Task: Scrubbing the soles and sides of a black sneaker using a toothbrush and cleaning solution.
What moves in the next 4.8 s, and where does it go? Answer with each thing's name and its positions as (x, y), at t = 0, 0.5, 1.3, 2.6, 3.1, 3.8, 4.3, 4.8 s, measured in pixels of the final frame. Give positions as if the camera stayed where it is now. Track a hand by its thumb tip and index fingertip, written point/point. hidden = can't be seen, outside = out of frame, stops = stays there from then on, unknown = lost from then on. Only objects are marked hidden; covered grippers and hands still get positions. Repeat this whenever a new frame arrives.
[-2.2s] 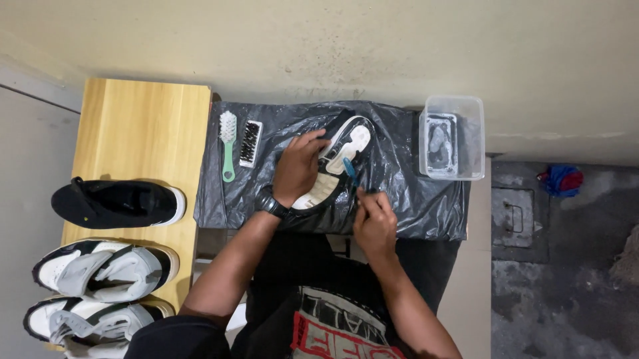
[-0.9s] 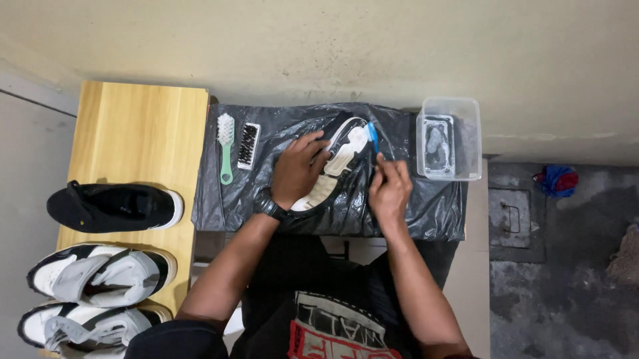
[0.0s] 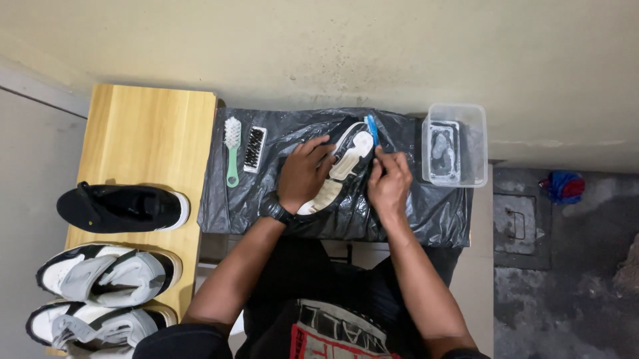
blue toothbrush: (375, 140) (345, 172) (361, 148) (320, 227) (350, 203) (318, 208) (314, 207) (310, 218)
left hand: (332, 157)/(334, 147) (327, 166)/(333, 140) (326, 167)/(333, 149) (337, 167)/(341, 130) (338, 168)/(346, 133) (337, 171)/(345, 124) (339, 170)/(351, 125) (338, 169)/(350, 125)
right hand: (378, 163)/(375, 152) (359, 191)/(350, 182) (366, 165)/(363, 162) (333, 245)/(324, 238) (354, 219)/(350, 223) (329, 223)/(322, 217) (325, 220)/(320, 217) (326, 229)/(320, 223)

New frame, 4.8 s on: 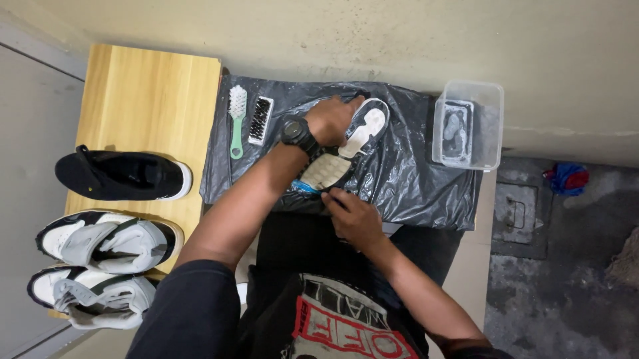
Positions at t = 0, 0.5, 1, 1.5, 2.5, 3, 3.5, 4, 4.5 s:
black sneaker with cream and white sole: (343, 146) (344, 146) (343, 147) (344, 147) (343, 147) (343, 147) (344, 148) (333, 147) (330, 147)
blue toothbrush: (315, 192) (347, 168) (314, 201) (317, 199) (369, 173) (335, 205) (474, 134) (461, 120) (449, 123)
left hand: (345, 145)/(361, 99) (345, 145)/(360, 100) (346, 144)/(360, 100) (345, 145)/(360, 100) (344, 146)/(360, 100) (345, 148)/(359, 101) (372, 139)/(365, 89) (331, 117)/(299, 83) (344, 175)/(336, 136)
right hand: (331, 204)/(325, 199) (351, 188)/(346, 178) (329, 218)/(321, 208) (331, 213)/(325, 208) (376, 190)/(372, 188) (349, 226)/(339, 221) (475, 166)/(473, 146) (462, 141)/(457, 133) (457, 145)/(449, 129)

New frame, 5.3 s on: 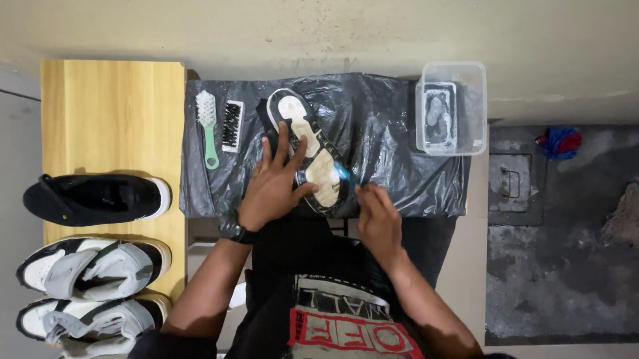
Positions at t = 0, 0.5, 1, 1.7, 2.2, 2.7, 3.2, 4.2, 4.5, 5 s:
blue toothbrush: (350, 181) (350, 173) (352, 211) (350, 183) (349, 195) (338, 155) (347, 214) (345, 203) (342, 202) (340, 206)
left hand: (321, 189)/(306, 139) (318, 196)/(306, 141) (315, 207)/(305, 142) (316, 205)/(306, 143) (316, 205)/(306, 143) (317, 208)/(307, 144) (317, 205)/(324, 140) (327, 146)/(324, 124) (322, 137)/(320, 121) (325, 147)/(322, 123)
right hand: (362, 196)/(354, 195) (360, 191)/(354, 189) (360, 229)/(356, 220) (363, 208)/(353, 187) (363, 218)/(351, 200) (352, 175)/(340, 157) (359, 234)/(352, 214) (359, 225)/(351, 205) (355, 221)/(345, 202) (351, 191)/(335, 170)

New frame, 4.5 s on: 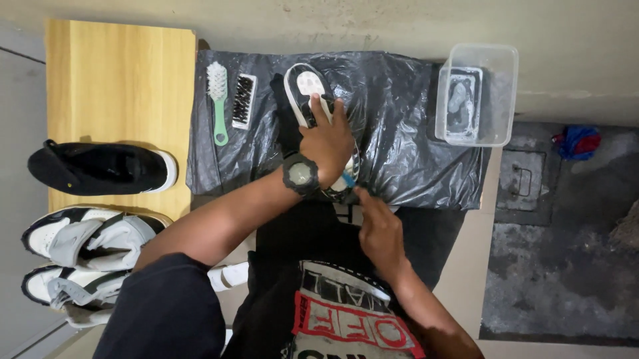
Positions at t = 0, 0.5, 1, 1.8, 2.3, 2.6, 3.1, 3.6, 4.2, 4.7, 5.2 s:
blue toothbrush: (353, 186) (350, 190) (347, 193) (346, 141) (336, 160) (334, 156) (337, 159) (335, 195) (337, 159) (345, 191) (364, 156)
left hand: (336, 118)/(335, 100) (338, 129)/(337, 103) (325, 127)/(341, 125) (330, 109)/(337, 85) (332, 108)/(338, 86) (332, 106)/(337, 85) (331, 109)/(335, 90) (330, 111)/(332, 96) (333, 107)/(334, 94) (332, 107)/(331, 99) (333, 105)/(331, 100)
right hand: (365, 206)/(356, 186) (364, 176)/(349, 152) (363, 212)/(349, 192) (369, 171)/(349, 140) (357, 181)/(342, 163) (353, 175)/(335, 162) (356, 175)/(340, 165) (357, 213)/(338, 197) (359, 187)/(341, 164) (364, 213)/(347, 194) (379, 185)/(367, 158)

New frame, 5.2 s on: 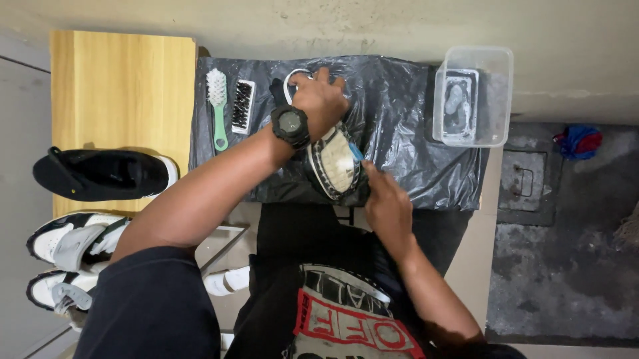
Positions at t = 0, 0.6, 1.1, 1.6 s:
blue toothbrush: (361, 160) (358, 190) (362, 171) (336, 115)
left hand: (330, 110)/(328, 105) (317, 118)/(333, 104) (310, 127)/(339, 109) (298, 139)/(330, 86)
right hand: (377, 188)/(364, 161) (371, 217)/(361, 195) (379, 204)/(365, 175) (365, 137)/(343, 114)

